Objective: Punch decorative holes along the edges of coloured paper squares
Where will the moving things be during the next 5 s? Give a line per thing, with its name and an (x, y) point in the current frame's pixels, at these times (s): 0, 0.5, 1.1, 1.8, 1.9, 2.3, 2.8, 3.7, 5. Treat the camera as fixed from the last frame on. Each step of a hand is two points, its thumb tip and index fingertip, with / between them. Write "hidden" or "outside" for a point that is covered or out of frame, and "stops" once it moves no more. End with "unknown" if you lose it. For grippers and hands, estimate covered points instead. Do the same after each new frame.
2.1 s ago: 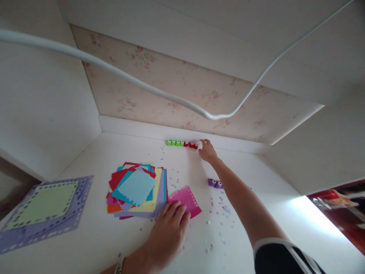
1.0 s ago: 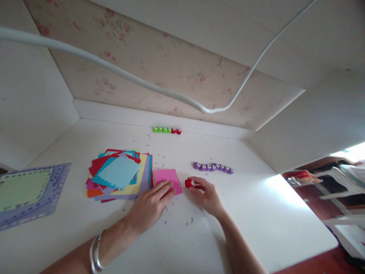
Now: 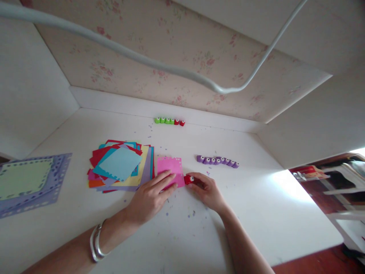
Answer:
red craft punch: (189, 180) (188, 180) (183, 183) (183, 182) (182, 182) (181, 182) (180, 183) (183, 182) (185, 182)
left hand: (166, 190)/(177, 185) (166, 190)/(178, 186) (171, 192)/(179, 187) (174, 199)/(176, 190) (174, 199)/(176, 190) (175, 202)/(177, 190) stops
right hand: (189, 185)/(187, 176) (189, 185)/(185, 177) (187, 187)/(183, 178) (185, 181)/(182, 182) stops

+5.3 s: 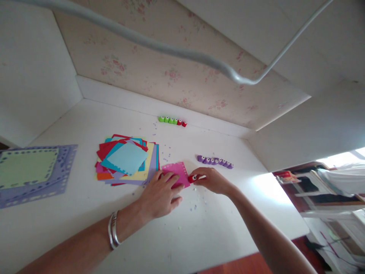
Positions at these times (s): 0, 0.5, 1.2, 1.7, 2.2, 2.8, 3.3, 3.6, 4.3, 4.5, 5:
red craft punch: (192, 178) (198, 176) (195, 176) (185, 176) (184, 176) (183, 175) (204, 163) (214, 147) (206, 151) stops
left hand: (183, 198)/(184, 187) (184, 197)/(184, 185) (182, 190)/(183, 186) (181, 178)/(181, 181) (179, 176)/(182, 181) (177, 175)/(179, 178) (176, 180)/(177, 182) (180, 187)/(179, 190) (163, 164)/(165, 165) (163, 167)/(166, 168) (171, 176)/(175, 174)
right hand: (195, 182)/(190, 179) (203, 177)/(196, 171) (199, 175)/(194, 170) (190, 179)/(186, 171) (188, 179)/(184, 172) (187, 177)/(184, 170) (209, 165)/(206, 159) (216, 150)/(213, 146) (196, 131)/(189, 125) (189, 126)/(183, 119) (191, 128)/(189, 127)

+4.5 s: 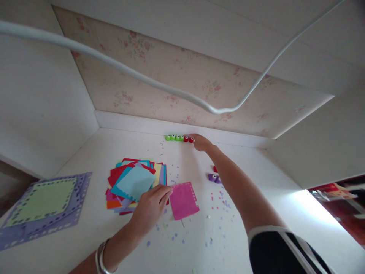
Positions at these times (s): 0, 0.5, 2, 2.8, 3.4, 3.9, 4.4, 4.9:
pink paper square: (184, 200) (184, 200) (189, 198) stops
red craft punch: (192, 140) (197, 143) (207, 194) stops
left hand: (170, 192)/(173, 193) (179, 203)/(183, 199) (193, 212)/(194, 207) (188, 211)/(200, 203) (188, 213)/(201, 206) unknown
right hand: (196, 142)/(189, 135) (197, 145)/(196, 143) (211, 196)/(207, 189) (213, 197)/(209, 189) (212, 198)/(210, 191) stops

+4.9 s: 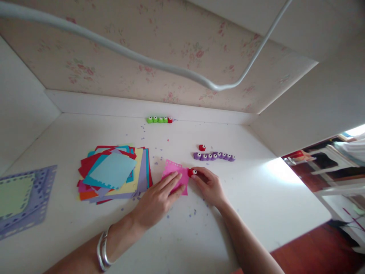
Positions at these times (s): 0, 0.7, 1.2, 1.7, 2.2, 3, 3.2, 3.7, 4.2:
pink paper square: (175, 177) (177, 179) (173, 179) (175, 186) (175, 187) (176, 188) stops
left hand: (172, 193)/(184, 186) (177, 194)/(186, 187) (177, 195)/(180, 185) (179, 203)/(181, 192) (179, 205)/(182, 193) stops
right hand: (193, 176)/(191, 170) (191, 179)/(189, 171) (190, 173)/(187, 172) (189, 173)/(188, 173) (188, 174)/(187, 173) (186, 174)/(190, 175) (187, 174)/(190, 176) (188, 173)/(190, 175) (190, 174)/(189, 175)

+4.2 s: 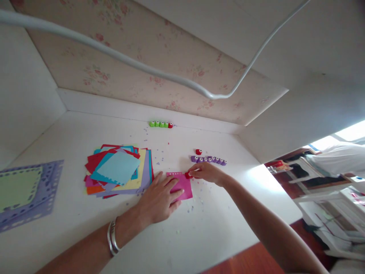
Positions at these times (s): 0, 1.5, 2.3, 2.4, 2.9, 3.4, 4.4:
pink paper square: (179, 186) (176, 178) (174, 184) (174, 183) (172, 179) stops
red craft punch: (189, 175) (190, 175) (214, 145) (214, 143) (208, 151) (205, 153) (204, 154)
left hand: (181, 202)/(184, 192) (171, 181)/(175, 175) (180, 196)/(178, 184) (181, 196)/(178, 184) (173, 187)/(178, 182) stops
right hand: (190, 174)/(189, 175) (190, 170)/(188, 174) (215, 145)/(215, 143) (214, 144)/(215, 142) (208, 151)/(208, 150) (207, 154)/(205, 151) (203, 149)/(197, 149)

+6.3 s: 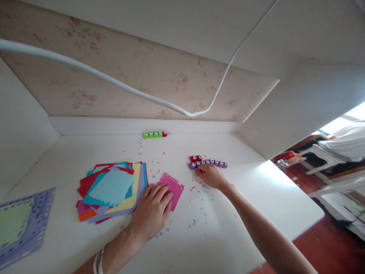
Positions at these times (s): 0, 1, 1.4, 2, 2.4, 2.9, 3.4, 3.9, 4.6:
red craft punch: (164, 134) (164, 134) (164, 134) (164, 135) (167, 137) (182, 171) (184, 182) (184, 179) (186, 177)
left hand: (170, 201)/(175, 195) (170, 203)/(174, 195) (170, 203)/(174, 196) (172, 205)/(173, 193) (168, 200)/(169, 190) (170, 198)/(168, 180) (172, 199)/(169, 181) (168, 202)/(165, 176) (163, 182)/(161, 184)
right hand: (199, 171)/(200, 176) (199, 153)/(196, 156) (196, 149)/(194, 152) (166, 138)/(162, 135) (167, 138)/(166, 136) (185, 176)/(183, 168) (185, 186)/(181, 180) (185, 184)/(182, 177) (187, 183)/(186, 175)

